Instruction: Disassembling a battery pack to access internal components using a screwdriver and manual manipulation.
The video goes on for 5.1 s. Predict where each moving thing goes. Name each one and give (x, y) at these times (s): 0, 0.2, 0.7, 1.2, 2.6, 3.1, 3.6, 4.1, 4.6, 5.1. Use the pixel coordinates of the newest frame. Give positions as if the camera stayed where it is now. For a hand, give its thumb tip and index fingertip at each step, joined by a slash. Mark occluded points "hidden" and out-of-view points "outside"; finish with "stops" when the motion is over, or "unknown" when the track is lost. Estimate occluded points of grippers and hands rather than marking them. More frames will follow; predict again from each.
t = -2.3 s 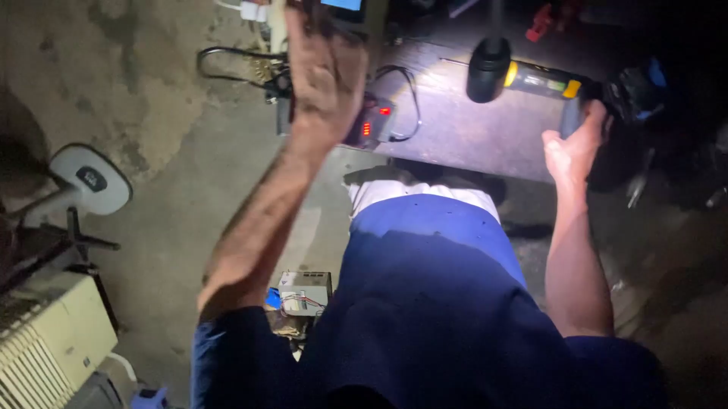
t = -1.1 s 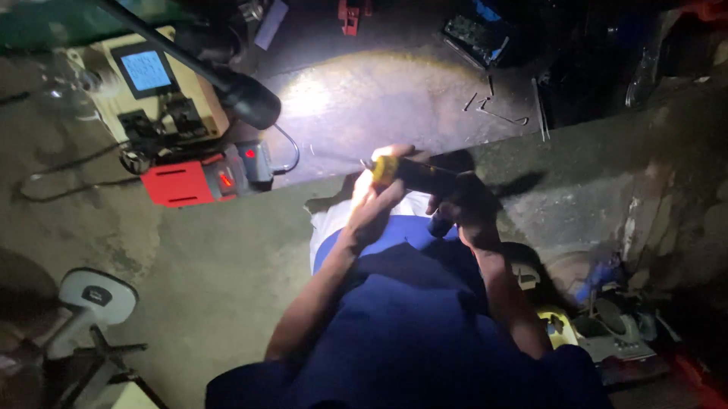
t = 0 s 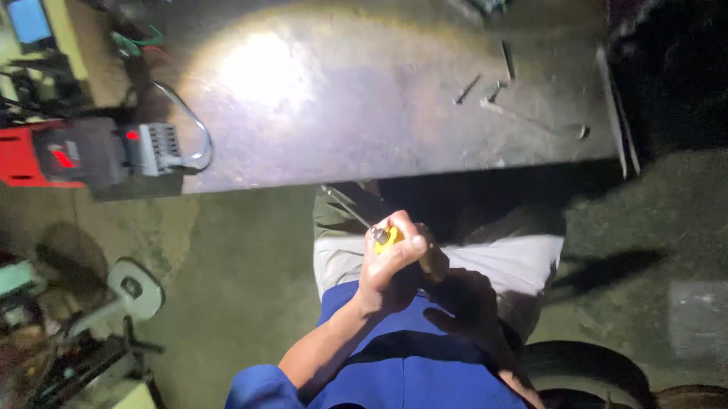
black and yellow cordless soldering iron: (430, 267) (430, 298) (447, 324) (315, 103) (332, 103) stops
black battery base with blue insert: outside outside outside outside outside (272, 177) (275, 169) stops
green circuit board: outside outside outside outside outside (273, 184) (275, 176) (281, 173) (277, 165) (274, 172)
thin hooked metal rod: (537, 122) (537, 122) (537, 122) (537, 122) (537, 122) (537, 122) (526, 105) (551, 115) stops
left hand: (425, 240)/(414, 250) (435, 284)/(425, 294) (466, 312)/(448, 313) (256, 77)/(272, 86) (370, 52)/outside (269, 215)/(228, 161) (276, 208)/(223, 160) (263, 200)/(243, 179) (258, 194)/(236, 175) (254, 202)/(243, 174)
right hand: (428, 314)/(438, 279) (438, 295)/(437, 307) (455, 320)/(450, 281) (367, 123)/(378, 99) (655, 122)/outside (605, 87)/(684, 53) (533, 95)/(514, 110) (408, 162)/(427, 136) (381, 169)/(407, 120) (385, 169)/(411, 117)

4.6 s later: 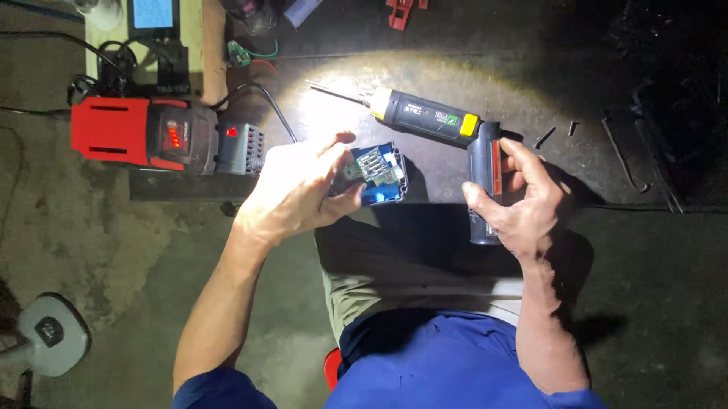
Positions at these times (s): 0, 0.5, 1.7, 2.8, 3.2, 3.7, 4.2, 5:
black and yellow cordless soldering iron: (444, 120) (444, 119) (582, 288) hidden hidden hidden hidden hidden
black battery base with blue insert: (370, 176) (362, 177) (360, 173) (383, 164) (376, 166) stops
black plastic battery top cover: (726, 116) (726, 116) (726, 116) (726, 116) (687, 91) (582, 198) (502, 207) (475, 163)
red plastic latch with spring: (399, 14) (399, 14) (399, 14) (399, 14) (399, 14) (399, 14) (399, 14) (383, 2)
left hand: (364, 190)/(346, 167) (349, 200)/(352, 168) (377, 211)/(366, 148) (435, 201)/(421, 122) (603, 119)/(633, 104) (505, 195)/(522, 192) (460, 240)/(463, 229) (375, 18)/outside
right hand: (471, 187)/(505, 145) (473, 188)/(507, 143) (583, 342)/(611, 308) (465, 194)/(478, 199) (499, 233)/(514, 249) (553, 249)/(575, 219) (482, 231)/(546, 158) (453, 192)/(510, 134)

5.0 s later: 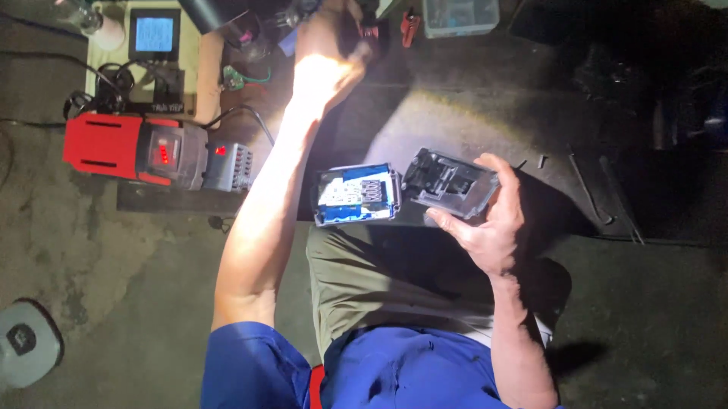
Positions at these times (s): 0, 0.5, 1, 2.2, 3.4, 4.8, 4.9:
black battery base with blue insert: (356, 195) (356, 195) (356, 195) (356, 195) (356, 195) (379, 192) (377, 189)
green circuit board: (356, 193) (356, 193) (356, 193) (356, 193) (380, 108) (424, 103) (424, 103)
black plastic battery top cover: (450, 185) (443, 178) (445, 177) (460, 170) stops
red plastic latch with spring: (369, 34) (288, 240) (337, 270) (497, 232) (497, 145) hidden hidden
grey cell holder with circuit board: (603, 68) (603, 68) (603, 68) (603, 68) (603, 68) (593, 91) (529, 109)
left hand: (362, 48)/(359, 23) (286, 242)/(273, 229) (339, 273)/(332, 252) (494, 243)/(485, 215) (378, 131)/(361, 98) (389, 247)/(339, 150) (407, 238)/(329, 157)
right hand: (430, 212)/(483, 160) (425, 208)/(486, 155) (428, 206)/(492, 157) (494, 251)/(523, 211) (502, 141)/(503, 124) (597, 97)/(607, 108) (542, 136)/(567, 152)

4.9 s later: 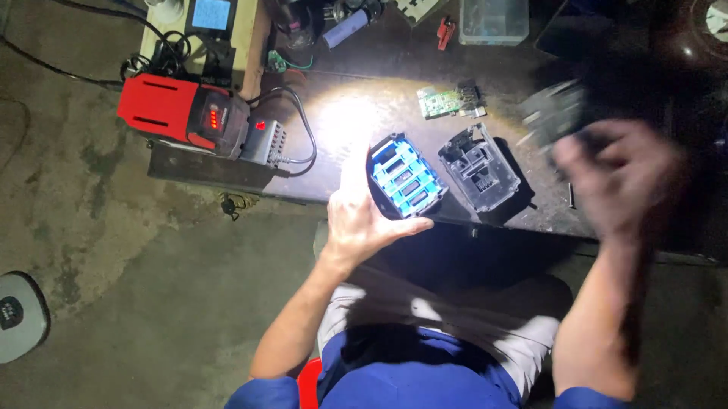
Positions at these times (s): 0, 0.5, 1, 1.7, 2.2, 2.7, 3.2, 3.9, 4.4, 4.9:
black battery base with blue insert: (404, 176) (397, 181) (394, 186) (401, 181) (400, 182) (402, 182) (404, 184) (400, 190) (401, 186) (409, 184)
black plastic battery top cover: (481, 169) (481, 169) (481, 169) (481, 169) (481, 169) (481, 169) (481, 169) (481, 169) (474, 165) (489, 146)
grey cell holder with circuit board: (553, 114) (406, 176) (400, 175) (406, 175) (408, 176) (410, 177) (407, 179) (404, 185) (400, 178) (413, 178)
left hand: (429, 224)/(362, 141) (420, 218)/(355, 152) (417, 215)/(356, 157) (417, 218)/(358, 160) (412, 217)/(364, 155) (389, 205)/(386, 153) (385, 208)/(363, 153) (383, 205)/(360, 166) (384, 201)/(359, 166) (396, 206)/(397, 128)
right hand: (564, 140)/(585, 156) (411, 188)/(428, 176) (409, 190)/(424, 174) (403, 224)/(440, 169) (404, 214)/(442, 170) (413, 221)/(450, 183) (409, 221)/(447, 176) (481, 221)/(542, 191) (477, 205)/(526, 173) (481, 195)/(537, 160)

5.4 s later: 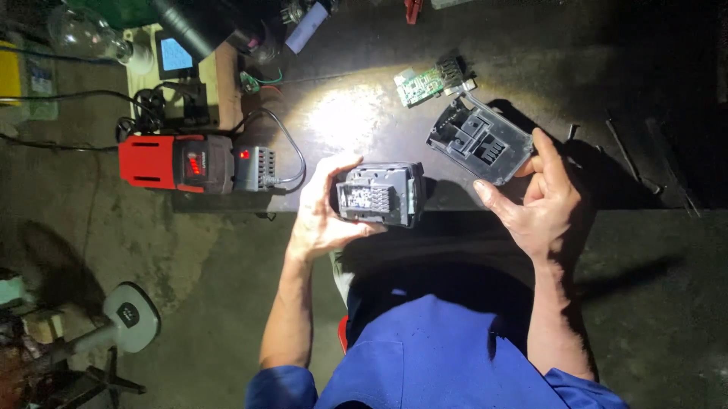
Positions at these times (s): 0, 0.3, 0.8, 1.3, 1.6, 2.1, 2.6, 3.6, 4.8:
black battery base with blue insert: (380, 195) (377, 180) (379, 175) (378, 179) (371, 189) (367, 190) (371, 188) (401, 196) (397, 191)
grey cell holder with circuit board: (375, 195) (377, 179) (380, 174) (378, 178) (367, 185) (363, 189) (382, 152) (403, 195) (398, 182)
left hand: (383, 231)/(355, 156) (395, 214)/(344, 162) (373, 210)/(344, 160) (384, 213)/(340, 158) (385, 218)/(333, 159) (382, 210)/(343, 162) (391, 212)/(342, 170) (417, 245)/(366, 150) (410, 230)/(363, 171)
right hand: (481, 190)/(536, 137) (482, 183)/(546, 136) (584, 80)/(596, 75) (553, 64)/(563, 55) (354, 213)/(369, 160) (329, 206)/(332, 158) (358, 166)/(364, 126) (387, 172)/(407, 167) (378, 171)/(400, 158)

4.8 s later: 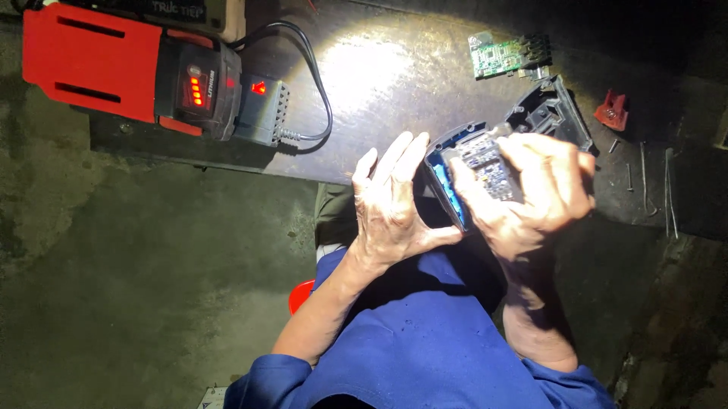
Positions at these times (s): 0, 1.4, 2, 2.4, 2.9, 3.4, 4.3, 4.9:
black battery base with blue insert: (464, 180) (466, 170) (489, 170) (494, 162) (477, 171) (489, 165) (483, 162) (485, 168)
grey cell holder with circuit board: (487, 173) (483, 168) (487, 178) (492, 171) (472, 181) (485, 173) (480, 173) (483, 180)
left hand: (471, 226)/(422, 146) (477, 224)/(426, 149) (463, 230)/(449, 149) (447, 197)/(460, 123) (440, 196)/(467, 121) (450, 176)/(466, 120) (466, 164)/(468, 121) (463, 176)/(471, 124)
right hand: (458, 153)/(500, 144) (461, 158)/(491, 138) (480, 205)/(540, 164) (494, 193)/(542, 154) (447, 237)/(525, 171) (469, 217)/(521, 167) (461, 227)/(516, 170) (468, 235)/(518, 173)

